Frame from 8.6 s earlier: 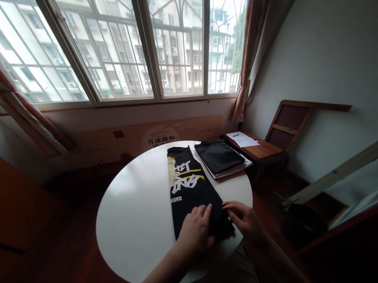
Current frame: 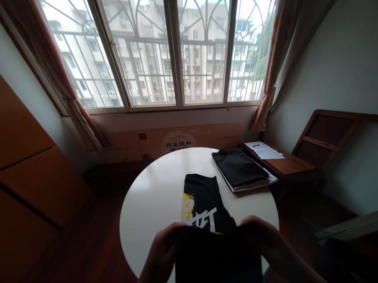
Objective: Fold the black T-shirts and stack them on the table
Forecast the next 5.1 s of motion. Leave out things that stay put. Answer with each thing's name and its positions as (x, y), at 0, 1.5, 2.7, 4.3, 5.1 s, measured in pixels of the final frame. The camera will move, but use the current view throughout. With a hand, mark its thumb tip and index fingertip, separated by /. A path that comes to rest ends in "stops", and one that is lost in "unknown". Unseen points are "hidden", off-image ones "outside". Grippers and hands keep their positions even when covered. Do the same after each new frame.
black T-shirt with white and yellow print: (210, 230) (204, 208) (205, 198) (240, 186) (241, 165)
left hand: (185, 235)/(189, 232) (197, 229)/(198, 209) (186, 222)/(190, 218) (218, 153)/(219, 157) (237, 176)/(241, 176)

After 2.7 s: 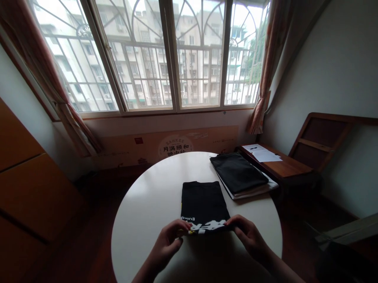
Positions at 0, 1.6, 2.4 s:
black T-shirt with white and yellow print: (204, 209) (242, 197) (241, 171)
left hand: (185, 239)/(189, 233) (218, 162)/(219, 166) (238, 183)/(242, 183)
right hand: (233, 228)/(227, 226) (267, 163)/(260, 159) (268, 175)/(259, 173)

